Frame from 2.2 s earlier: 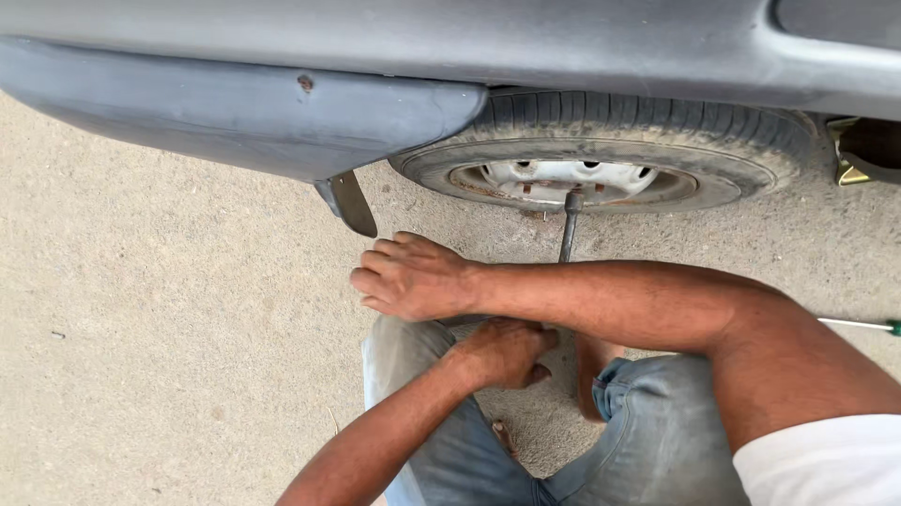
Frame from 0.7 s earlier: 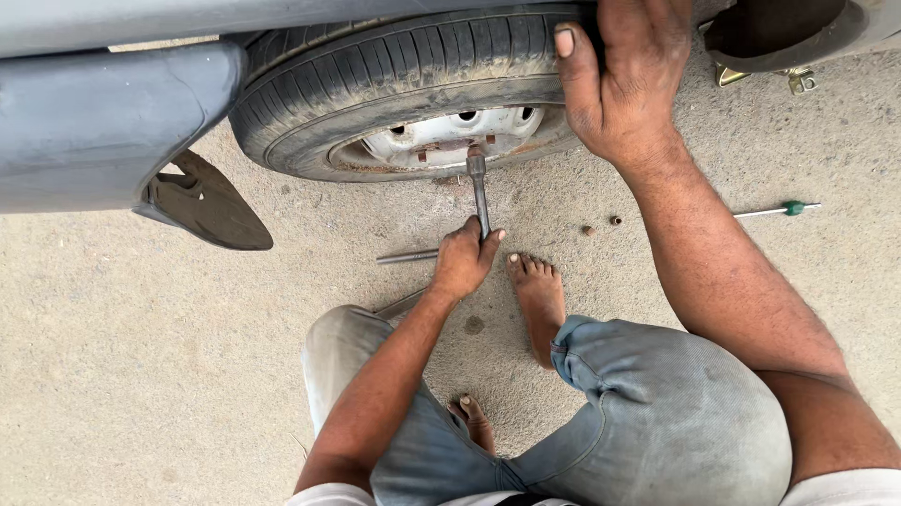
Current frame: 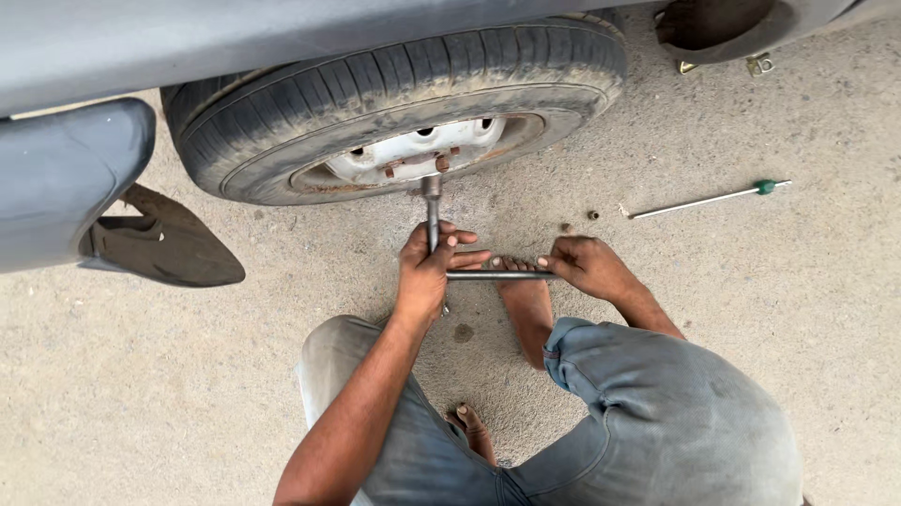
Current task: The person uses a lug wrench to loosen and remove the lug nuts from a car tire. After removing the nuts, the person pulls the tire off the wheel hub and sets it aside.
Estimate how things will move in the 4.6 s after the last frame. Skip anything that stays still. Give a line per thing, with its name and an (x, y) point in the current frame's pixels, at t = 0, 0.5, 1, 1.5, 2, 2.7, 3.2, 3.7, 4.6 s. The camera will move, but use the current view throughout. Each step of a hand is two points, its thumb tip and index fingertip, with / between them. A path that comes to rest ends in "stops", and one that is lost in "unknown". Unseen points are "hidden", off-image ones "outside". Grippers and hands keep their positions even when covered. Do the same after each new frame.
L-shaped steel lug wrench: (465, 274) (472, 264) (488, 247) (477, 237) (481, 242) (395, 285) (418, 261) (425, 258) (418, 252)
left hand: (451, 238)/(451, 229) (446, 227)/(449, 222) (448, 206)/(453, 202) (441, 186)/(443, 186) (437, 180)/(436, 195) (447, 314)/(453, 288) (384, 291)/(365, 279) (429, 269)/(409, 236) (455, 230)/(437, 232)
right hand: (541, 263)/(557, 266) (566, 277)/(583, 277) (637, 190)/(618, 222) (565, 198)/(571, 214) (598, 239)/(601, 232) (311, 345)/(282, 323) (382, 67)/(398, 55) (371, 84)/(371, 77) (530, 118)/(530, 97)

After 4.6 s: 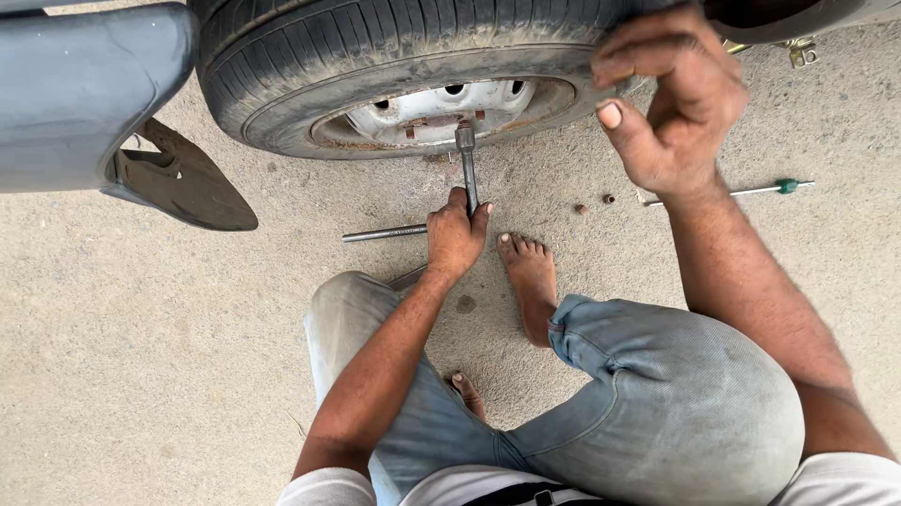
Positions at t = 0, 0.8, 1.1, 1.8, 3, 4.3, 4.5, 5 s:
L-shaped steel lug wrench: (448, 225) (498, 248) (503, 233) (528, 214) (461, 190) (449, 221) (453, 205) (472, 245)
left hand: (489, 209)/(470, 209) (477, 215)/(482, 217) (477, 193)/(480, 195) (497, 174)/(499, 179) (478, 332)/(482, 312) (420, 233)/(416, 214) (484, 212)/(464, 194) (490, 228)/(476, 229)
right hand: (607, 96)/(610, 75) (567, 228)/(577, 232) (607, 224)/(609, 239) (745, 195)/(689, 227) (277, 281)/(284, 273) (433, 100)/outside (431, 96)/outside (437, 96)/outside

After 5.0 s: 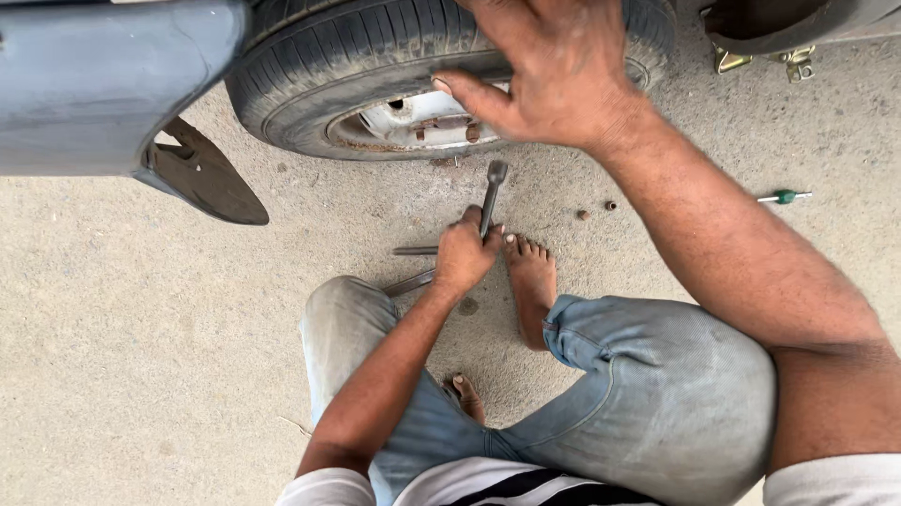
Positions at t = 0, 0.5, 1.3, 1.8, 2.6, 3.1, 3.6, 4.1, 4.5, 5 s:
L-shaped steel lug wrench: (476, 242) (491, 239) (529, 220) (511, 217) (448, 216) (456, 237) (461, 221) (467, 227) (490, 260) (527, 220)
left hand: (494, 225)/(480, 226) (479, 198)/(479, 204) (495, 174)/(494, 181) (492, 148)/(491, 156) (416, 241)/(423, 226) (418, 233)/(403, 213) (502, 192)/(479, 188) (489, 221)/(472, 224) (467, 214)/(473, 218) (489, 180)/(499, 189)
right hand: (452, 81)/outside (572, 230)/(581, 228) (697, 182)/(676, 208) (654, 223)/(655, 249) (379, 114)/(396, 102) (518, 17)/outside outside (584, 52)/(595, 28) (580, 249)/(582, 266) (685, 220)/(677, 227)

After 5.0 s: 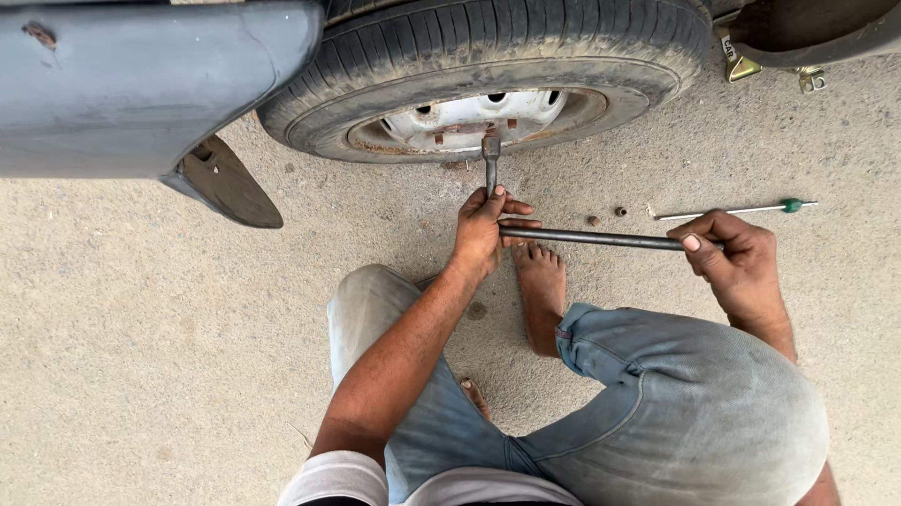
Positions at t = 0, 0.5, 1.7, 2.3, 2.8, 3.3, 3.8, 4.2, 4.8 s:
L-shaped steel lug wrench: (535, 233) (524, 240) (447, 262) (489, 259) (516, 262) (517, 251) (528, 257) (529, 257) (512, 230)
left hand: (497, 191)/(507, 200) (512, 185)/(520, 194) (491, 250)/(487, 239) (453, 251)/(454, 252) (481, 264)/(464, 237) (488, 262)/(472, 238) (496, 266)/(481, 240) (496, 263)/(480, 237) (366, 290)/(352, 283)
right hand: (691, 240)/(682, 246) (669, 252)/(657, 271) (292, 284)/(297, 262) outside outside outside outside outside outside

